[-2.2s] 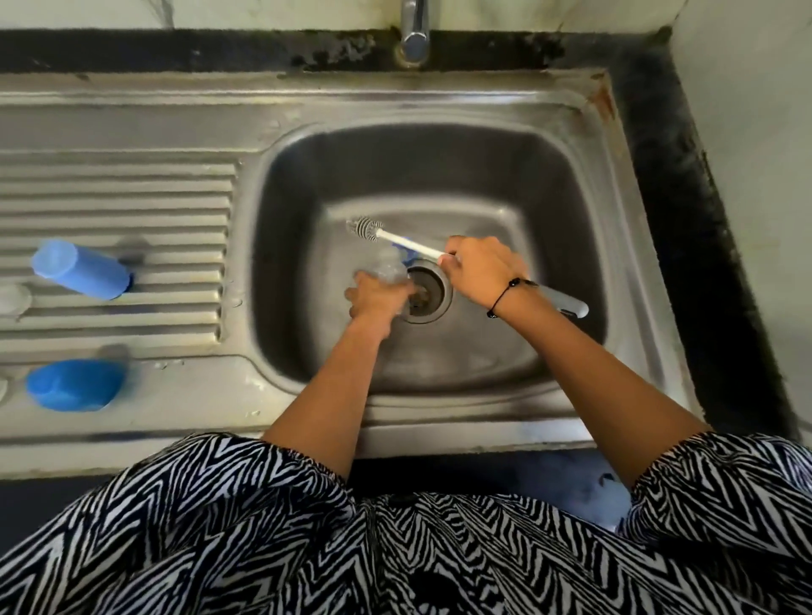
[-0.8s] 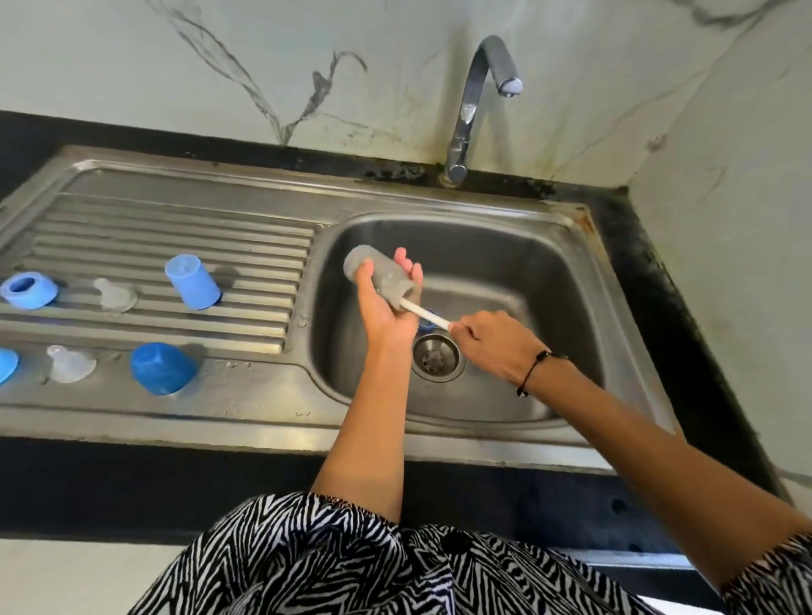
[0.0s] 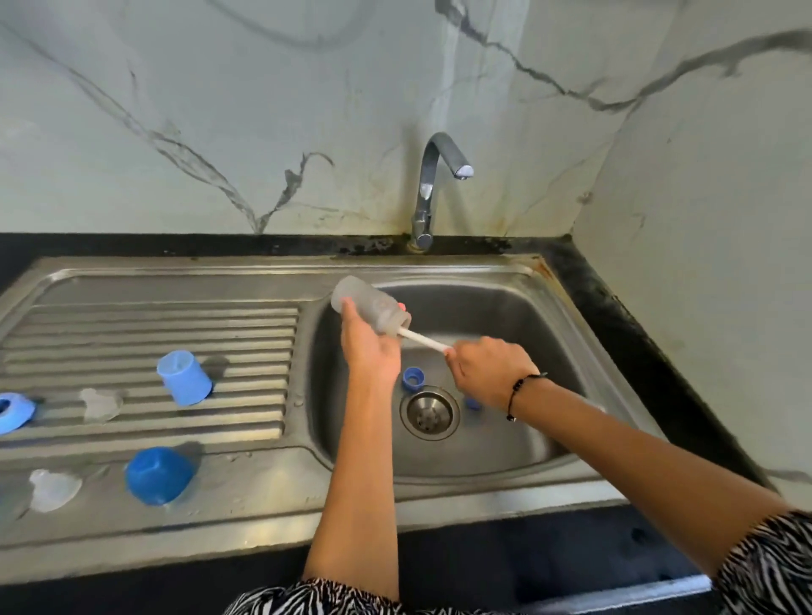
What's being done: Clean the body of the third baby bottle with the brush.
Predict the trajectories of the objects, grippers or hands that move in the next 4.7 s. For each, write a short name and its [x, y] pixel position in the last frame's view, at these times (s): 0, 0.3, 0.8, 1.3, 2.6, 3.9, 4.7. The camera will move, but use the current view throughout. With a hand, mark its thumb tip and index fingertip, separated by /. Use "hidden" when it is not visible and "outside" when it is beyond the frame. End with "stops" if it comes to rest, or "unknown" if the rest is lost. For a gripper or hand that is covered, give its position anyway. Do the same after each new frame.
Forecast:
clear baby bottle body: [369, 306] [360, 309] [344, 285] [340, 272] [320, 279] [336, 277] [332, 285]
white and grey bottle brush: [449, 350] [438, 365] [425, 358] [424, 345] [421, 362] [434, 355] [426, 369]
left hand: [355, 296]/[370, 295] [354, 291]/[370, 284] [340, 272]/[363, 268] [361, 264]/[365, 256] [361, 285]/[358, 282] [368, 282]/[375, 283] [364, 291]/[368, 284]
right hand: [447, 342]/[456, 356] [435, 356]/[459, 385] [419, 349]/[443, 381] [422, 339]/[445, 368] [413, 356]/[426, 381] [427, 347]/[439, 378] [418, 363]/[445, 389]

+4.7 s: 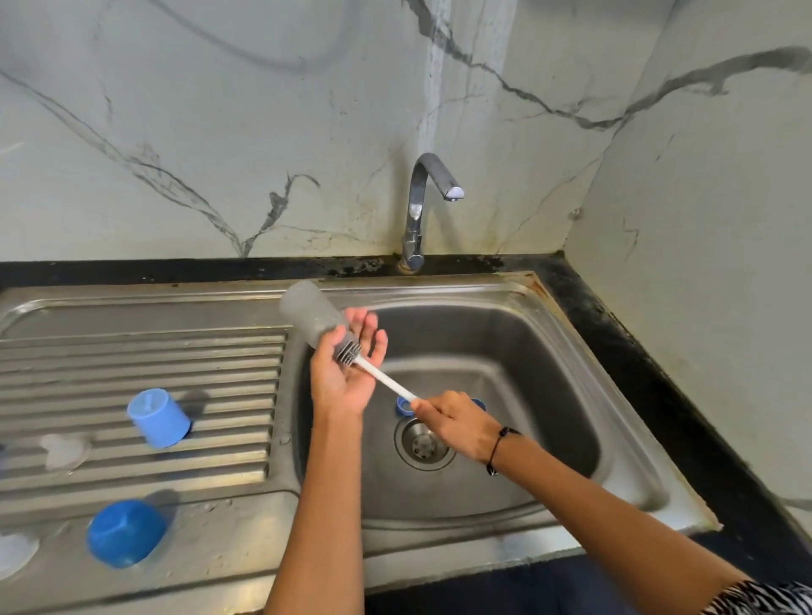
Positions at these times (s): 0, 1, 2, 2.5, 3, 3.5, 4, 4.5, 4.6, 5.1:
clear baby bottle body: [317, 317] [318, 311] [289, 320] [286, 334] [288, 340] [298, 339] [300, 330] [308, 320] [304, 329] [317, 320]
white and grey bottle brush: [420, 403] [423, 397] [445, 381] [403, 382] [402, 391] [409, 384] [406, 380] [415, 372] [417, 376] [418, 368]
left hand: [351, 322]/[356, 314] [354, 309]/[363, 306] [325, 314]/[288, 319] [318, 328]/[284, 342] [324, 336]/[286, 342] [326, 331]/[320, 333] [321, 333]/[325, 323] [335, 326]/[335, 315] [332, 319]/[334, 314] [347, 326]/[350, 320]
right hand: [411, 396]/[440, 425] [412, 388]/[438, 419] [433, 376]/[450, 380] [404, 385]/[380, 345] [406, 394]/[380, 359] [409, 382]/[386, 350] [406, 376]/[384, 346] [412, 367]/[392, 339] [415, 374]/[396, 339] [418, 369]/[400, 332]

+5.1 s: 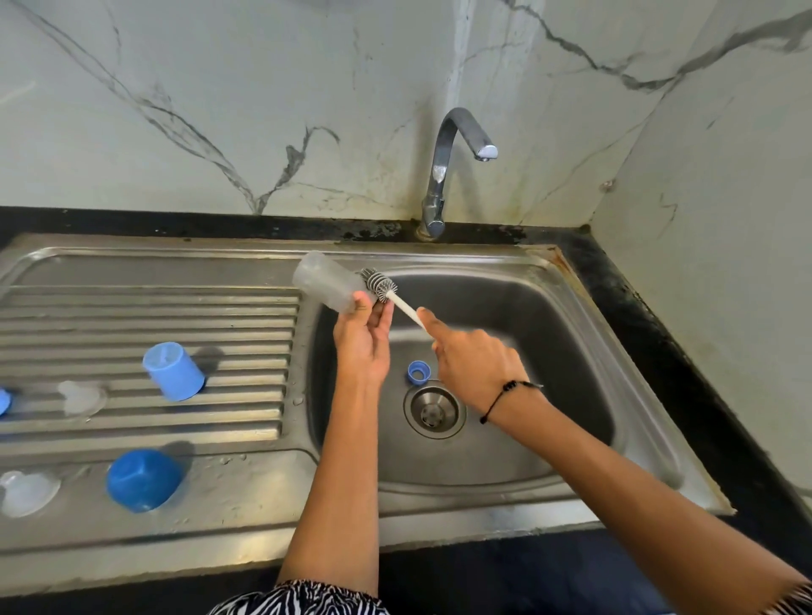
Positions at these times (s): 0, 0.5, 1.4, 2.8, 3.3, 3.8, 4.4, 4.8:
clear baby bottle body: [334, 283] [338, 282] [327, 294] [334, 305] [347, 286] [346, 285] [341, 294] [333, 295]
white and grey bottle brush: [436, 337] [440, 333] [425, 359] [431, 355] [440, 342] [439, 337] [434, 353] [431, 364]
left hand: [365, 291]/[368, 285] [375, 289]/[378, 278] [351, 294]/[362, 292] [367, 303]/[365, 303] [375, 300]/[363, 294] [377, 293]/[376, 284] [349, 291]/[370, 286] [344, 298]/[355, 294]
right hand: [437, 338]/[419, 300] [445, 336]/[422, 299] [431, 364]/[411, 319] [436, 359]/[418, 317] [444, 347]/[431, 304] [442, 339]/[425, 301] [435, 351]/[421, 314] [439, 366]/[419, 325]

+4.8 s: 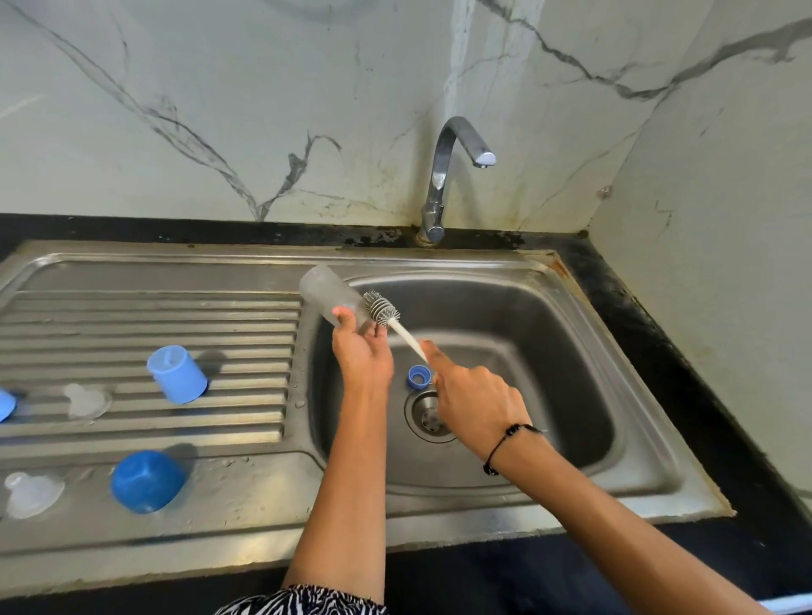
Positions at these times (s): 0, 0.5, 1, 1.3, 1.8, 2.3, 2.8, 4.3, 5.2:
clear baby bottle body: [335, 299] [343, 302] [354, 300] [345, 309] [323, 312] [345, 282] [342, 299] [348, 318] [342, 301]
white and grey bottle brush: [431, 366] [436, 372] [441, 356] [431, 367] [451, 357] [427, 353] [419, 360] [457, 383] [421, 373]
left hand: [346, 302]/[357, 298] [353, 308]/[369, 307] [358, 303]/[383, 297] [366, 302]/[382, 308] [329, 289]/[367, 284] [358, 283]/[395, 291] [359, 289]/[396, 301] [388, 307]/[387, 316] [347, 283]/[374, 287]
right hand: [440, 368]/[419, 327] [444, 370]/[422, 332] [448, 362]/[431, 324] [439, 377]/[422, 332] [450, 353]/[429, 318] [436, 352]/[410, 310] [435, 368]/[404, 314] [467, 409]/[452, 376] [423, 371]/[393, 354]

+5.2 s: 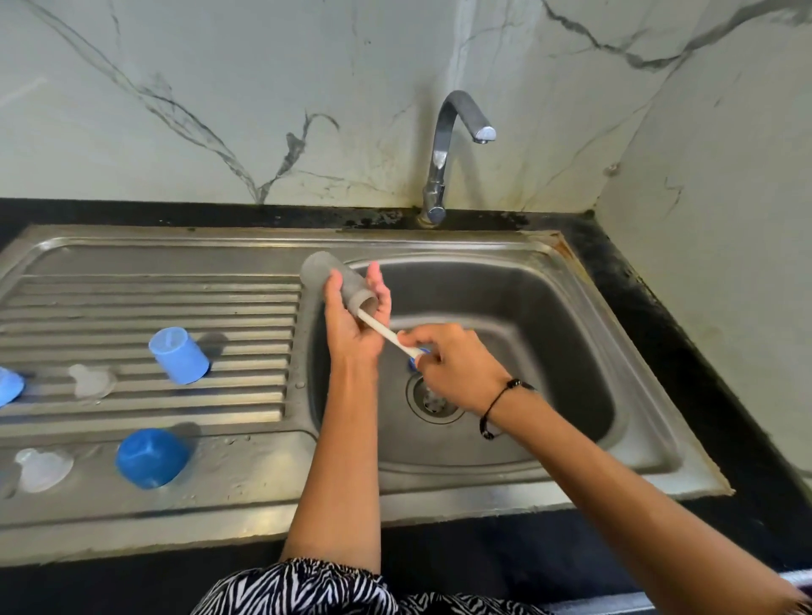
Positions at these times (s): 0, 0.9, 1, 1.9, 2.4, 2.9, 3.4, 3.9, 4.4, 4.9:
clear baby bottle body: [340, 283] [357, 281] [346, 284] [329, 299] [333, 291] [364, 274] [358, 295] [364, 282] [353, 303] [356, 333]
white and grey bottle brush: [419, 354] [434, 338] [427, 338] [451, 358] [449, 346] [430, 334] [449, 356] [454, 321] [441, 357] [516, 377]
left hand: [345, 264]/[372, 268] [374, 269]/[378, 284] [373, 265]/[379, 282] [340, 278]/[335, 292] [360, 273]/[355, 287] [357, 266]/[377, 273] [367, 269]/[376, 285] [368, 262]/[374, 278] [356, 283]/[369, 298] [371, 321]/[347, 346]
right hand: [421, 351]/[391, 335] [425, 335]/[404, 306] [420, 337]/[394, 307] [450, 361]/[415, 324] [444, 343]/[425, 325] [429, 326]/[408, 318] [458, 370]/[431, 344] [448, 320]/[428, 298] [444, 357]/[426, 351] [492, 371]/[486, 366]

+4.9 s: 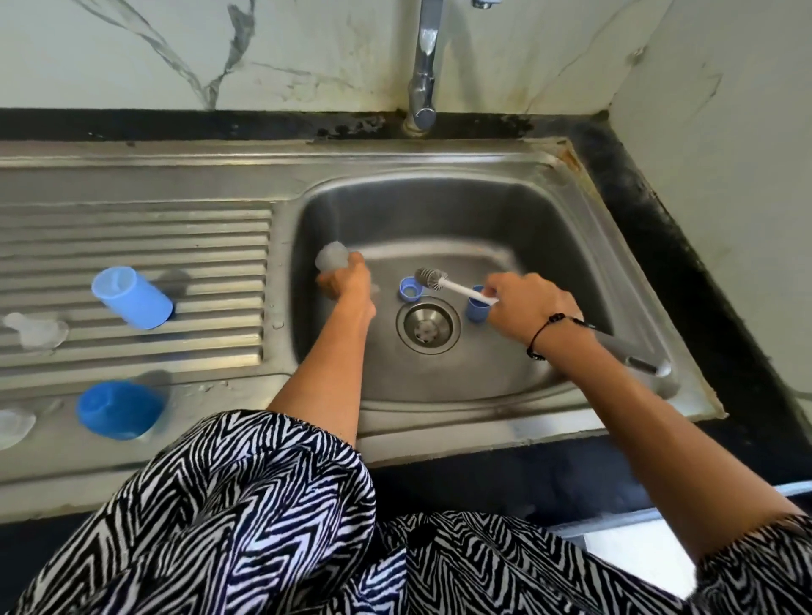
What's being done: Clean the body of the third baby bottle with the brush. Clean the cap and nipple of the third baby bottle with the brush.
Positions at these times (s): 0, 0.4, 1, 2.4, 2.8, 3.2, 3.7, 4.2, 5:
clear baby bottle body: [339, 264] hidden hidden [422, 334] stops
white and grey bottle brush: [514, 308] [469, 314] [485, 325] [503, 304] [497, 288] [497, 300] [496, 301] [472, 300] [458, 303]
small blue bottle collar ring: [410, 289] [410, 289] [410, 289] [397, 264] [392, 254] [378, 275] [374, 263] [377, 227] [360, 259]
left hand: [354, 250]/[330, 278] [382, 316]/[349, 307] [395, 319]/[359, 301] [416, 257]/[397, 270] [389, 252]/[398, 258] [375, 261]/[378, 265] [357, 243]/[374, 245] [358, 205]/[391, 192] [304, 243]/[369, 200]
right hand: [489, 302]/[482, 296] [465, 312]/[458, 314] [479, 316]/[479, 325] [494, 288]/[494, 297] [482, 278]/[480, 287] [479, 291]/[476, 290] [482, 292]/[468, 287] [448, 283]/[459, 312] [452, 298]/[474, 322]

